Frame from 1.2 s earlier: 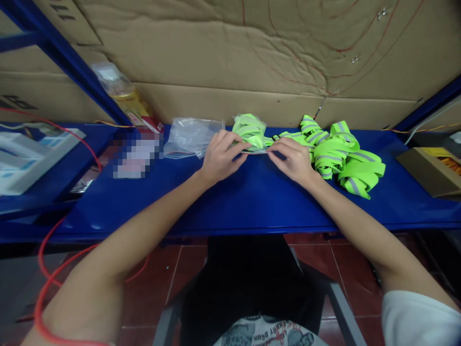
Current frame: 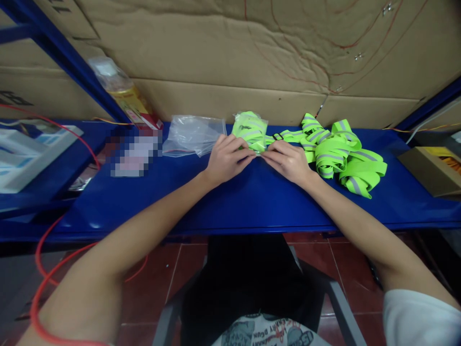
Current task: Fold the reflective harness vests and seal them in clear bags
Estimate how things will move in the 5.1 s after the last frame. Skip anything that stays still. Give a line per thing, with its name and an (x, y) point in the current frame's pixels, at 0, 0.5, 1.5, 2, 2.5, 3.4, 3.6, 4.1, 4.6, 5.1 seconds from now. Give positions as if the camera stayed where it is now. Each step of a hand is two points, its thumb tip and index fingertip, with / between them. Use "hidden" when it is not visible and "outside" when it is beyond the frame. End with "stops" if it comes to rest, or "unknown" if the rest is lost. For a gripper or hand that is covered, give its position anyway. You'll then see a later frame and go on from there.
clear bag with folded neon vest: (251, 133) (252, 133) (253, 133) (254, 133) (255, 133) (255, 134) (257, 134) (259, 137) (263, 139) (264, 139)

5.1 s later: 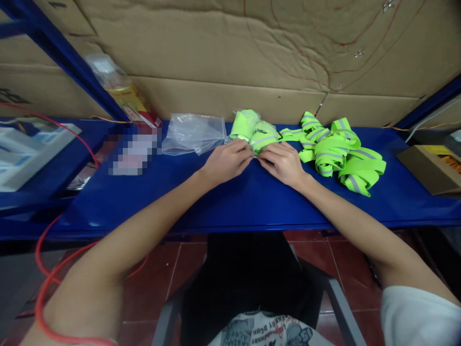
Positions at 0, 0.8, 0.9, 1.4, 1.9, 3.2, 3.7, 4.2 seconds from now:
clear bag with folded neon vest: (264, 137) (264, 137) (264, 138) (264, 139) (263, 139) (268, 124) (270, 128) (279, 128)
empty clear zip bag: (195, 132) (195, 132) (195, 132) (195, 132) (195, 132) (185, 125) (201, 103) (249, 133)
left hand: (251, 157)/(252, 157) (251, 157)/(248, 161) (249, 156)/(247, 161) (249, 157)/(248, 161) (252, 161)/(253, 163) (209, 141)/(208, 138) (209, 117)/(200, 127) (243, 136)/(248, 131)
right hand: (258, 157)/(258, 160) (256, 157)/(257, 161) (257, 158)/(257, 157) (259, 159)/(260, 156) (267, 159)/(257, 141) (277, 135)/(277, 128) (279, 141)/(276, 133) (257, 158)/(261, 124)

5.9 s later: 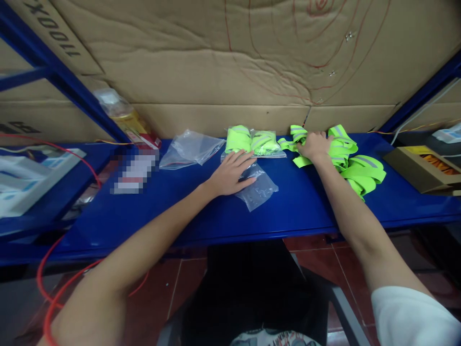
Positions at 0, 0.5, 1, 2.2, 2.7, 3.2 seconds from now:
empty clear zip bag: (256, 186) (249, 198) stops
neon reflective harness vest: (300, 143) (308, 130) (318, 112) (243, 166) (247, 164) (250, 166)
left hand: (255, 180)/(258, 161) (255, 180)/(257, 161) (257, 179)/(259, 162) (230, 137)/(232, 151) (245, 160)/(236, 143) (246, 161)/(240, 141)

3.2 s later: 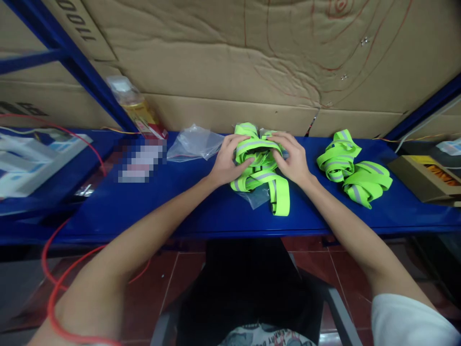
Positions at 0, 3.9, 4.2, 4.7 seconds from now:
neon reflective harness vest: (258, 163) (252, 144) (253, 133) (266, 109)
left hand: (253, 158)/(249, 139) (208, 114)/(198, 109) (204, 83)/(190, 77) (163, 7)/(162, 10)
right hand: (274, 150)/(266, 140) (298, 117)/(299, 108) (301, 98)/(311, 91) (359, 33)/(355, 58)

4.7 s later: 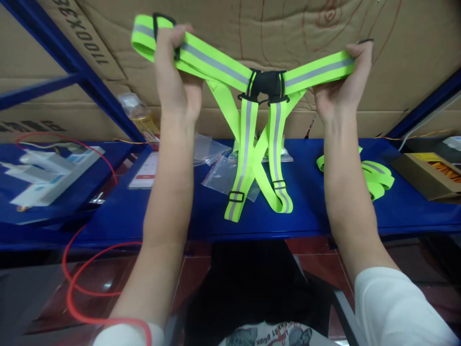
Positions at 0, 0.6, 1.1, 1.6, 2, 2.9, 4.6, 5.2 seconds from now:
neon reflective harness vest: (263, 115) (259, 134) (267, 130) (265, 134) (265, 134) (260, 160) (261, 165) (264, 166)
left hand: (167, 33)/(166, 36) (227, 37)/(212, 60) (245, 74)/(254, 24) (201, 31)/(210, 0) (246, 40)/(247, 32) (261, 133)/(261, 130) (258, 131)/(253, 132) (263, 139)/(254, 138)
right hand: (348, 41)/(346, 64) (326, 47)/(301, 57) (298, 63)/(303, 35) (338, 8)/(320, 31) (306, 18)/(299, 58) (275, 113)/(283, 116) (259, 128)/(276, 137) (260, 145)/(278, 141)

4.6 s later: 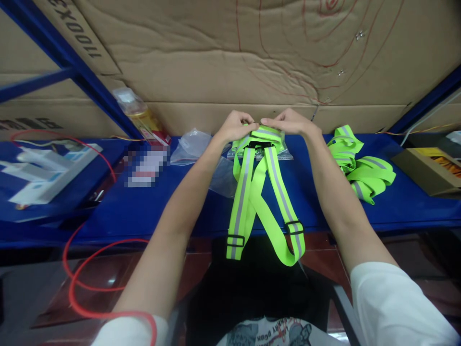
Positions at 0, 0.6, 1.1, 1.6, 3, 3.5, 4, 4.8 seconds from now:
neon reflective harness vest: (261, 161) (264, 162) (262, 162) (262, 162) (265, 153) (268, 137) (271, 118) (265, 113)
left hand: (258, 126)/(253, 128) (263, 135)/(253, 134) (254, 137)/(247, 136) (256, 141)/(247, 137) (254, 130)/(253, 125) (257, 117)/(257, 115) (260, 103)/(252, 77) (270, 127)/(270, 114)
right hand: (258, 123)/(276, 132) (259, 141)/(278, 137) (262, 146)/(276, 141) (258, 149)/(273, 138) (265, 133)/(269, 126) (270, 131)/(266, 113) (277, 117)/(280, 101) (270, 112)/(269, 86)

